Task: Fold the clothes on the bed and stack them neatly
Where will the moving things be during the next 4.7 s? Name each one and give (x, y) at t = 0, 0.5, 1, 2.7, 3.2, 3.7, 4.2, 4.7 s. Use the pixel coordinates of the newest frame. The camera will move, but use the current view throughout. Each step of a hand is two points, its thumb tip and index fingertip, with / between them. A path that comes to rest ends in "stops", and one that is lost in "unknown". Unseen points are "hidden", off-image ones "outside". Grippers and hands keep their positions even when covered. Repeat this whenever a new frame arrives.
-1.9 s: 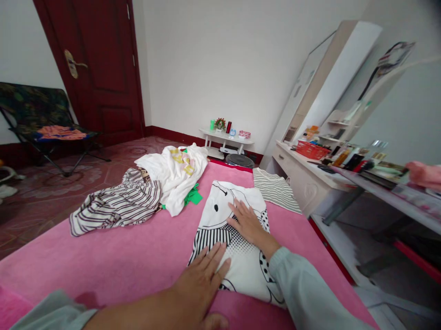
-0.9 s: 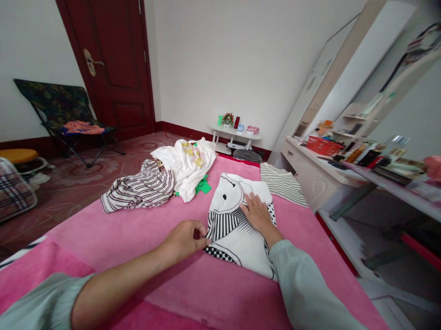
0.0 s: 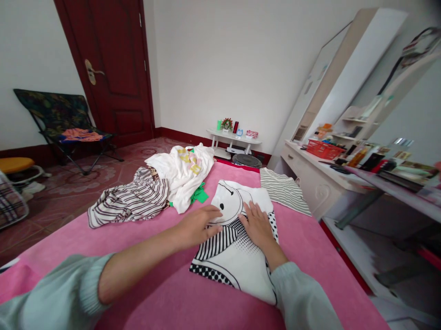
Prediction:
white shirt with black cartoon print: (238, 237) (238, 237) (238, 237) (248, 214) (230, 166) (249, 233) stops
left hand: (221, 229)/(223, 218) (237, 200)/(235, 189) (234, 192)/(228, 182) (211, 255)/(213, 242) (222, 191)/(235, 180) outside/(299, 326) (230, 234)/(233, 218) (229, 194)/(226, 193)
right hand: (240, 214)/(245, 203) (246, 209)/(246, 198) (258, 196)/(265, 190) (222, 197)/(223, 195) (237, 152)/(239, 151) (287, 222)/(285, 217) (252, 222)/(253, 210) (262, 207)/(260, 208)

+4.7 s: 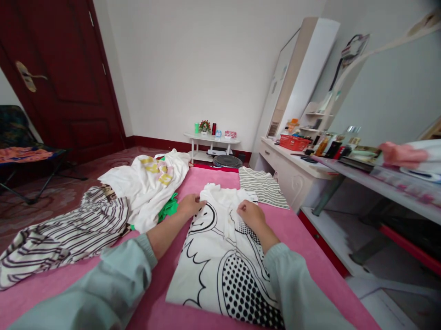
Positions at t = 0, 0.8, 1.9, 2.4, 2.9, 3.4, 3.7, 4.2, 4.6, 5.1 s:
left hand: (206, 202)/(203, 201) (211, 193)/(214, 189) (226, 211)/(218, 197) (207, 235)/(203, 215) (226, 281)/(220, 240) unknown
right hand: (241, 210)/(239, 210) (250, 205)/(246, 199) (243, 207)/(252, 198) (250, 228)/(259, 217) (260, 236)/(264, 242) (262, 228)/(265, 233) (256, 213)/(259, 216) (258, 219)/(264, 224) (278, 319)/(269, 312) (237, 242)/(245, 220)

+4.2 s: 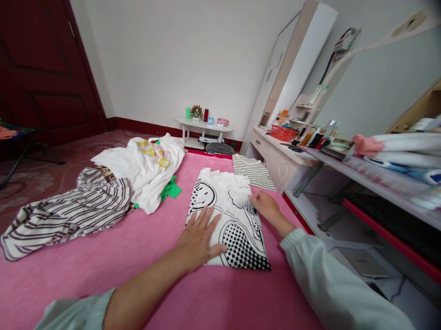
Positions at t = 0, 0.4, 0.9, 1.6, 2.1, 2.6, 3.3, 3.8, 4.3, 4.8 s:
left hand: (227, 248)/(221, 216) (226, 249)/(219, 218) (218, 205)/(212, 193) (219, 194)/(212, 183) (212, 200)/(206, 188) (218, 205)/(214, 192) (197, 182)/(195, 176) (205, 173)/(204, 172) (203, 174)/(202, 172) (204, 181)/(206, 181)
right hand: (251, 198)/(255, 202) (266, 264)/(259, 262) (234, 215)/(240, 199) (231, 195)/(240, 186) (238, 201)/(247, 192) (230, 198)/(235, 187) (202, 205)/(199, 198) stops

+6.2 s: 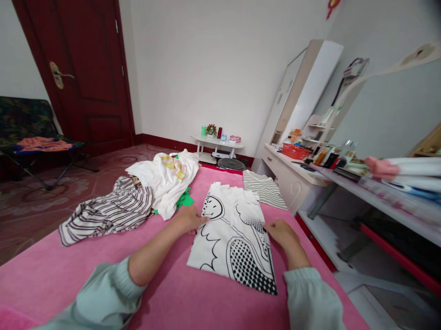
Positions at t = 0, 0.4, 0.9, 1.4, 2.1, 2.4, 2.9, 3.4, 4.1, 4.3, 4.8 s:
left hand: (209, 219)/(200, 227) (211, 234)/(203, 228) (223, 234)/(227, 230) (221, 231)/(234, 223) (222, 230)/(231, 226) (223, 230)/(231, 226) (222, 230)/(230, 226) (223, 230)/(230, 227) (223, 230)/(231, 226) (224, 230)/(231, 227) (201, 208)/(203, 208)

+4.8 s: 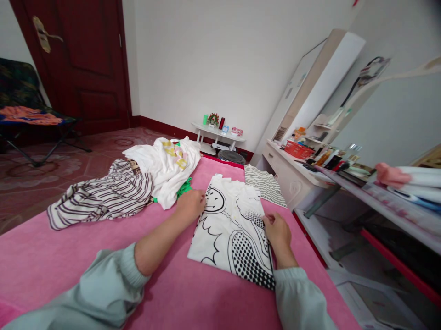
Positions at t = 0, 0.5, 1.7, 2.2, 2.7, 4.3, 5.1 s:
white shirt with black cartoon print: (232, 226) (232, 226) (292, 235) (285, 174) (270, 186) (265, 187) (264, 186)
left hand: (204, 199)/(205, 200) (207, 224)/(199, 221) (218, 199)/(218, 189) (220, 195)/(218, 187) stops
right hand: (265, 216)/(267, 216) (260, 224)/(265, 229) (275, 208)/(271, 208) (275, 160)/(279, 161) (280, 184)/(283, 181) (283, 197)/(290, 194) (242, 179)/(245, 175)

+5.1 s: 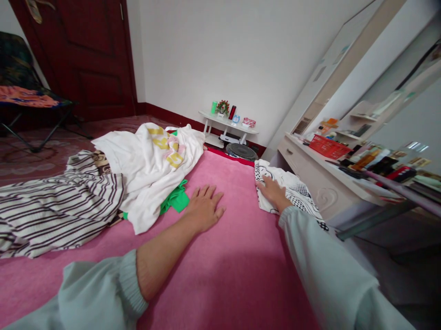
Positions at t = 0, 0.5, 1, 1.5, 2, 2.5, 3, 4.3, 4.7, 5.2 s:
brown and white striped garment: (62, 206) (62, 206) (62, 206) (62, 206) (62, 206) (62, 206) (91, 192) (228, 244) (260, 241) (257, 241)
right hand: (256, 183)/(260, 177) (289, 196)/(295, 195) (288, 224)/(302, 221) (284, 250)/(294, 241) (229, 231)/(227, 220) (229, 236)/(228, 227) (235, 233)/(230, 224) (241, 252)/(247, 221) (316, 241)/(319, 236) (350, 250)/(353, 240)

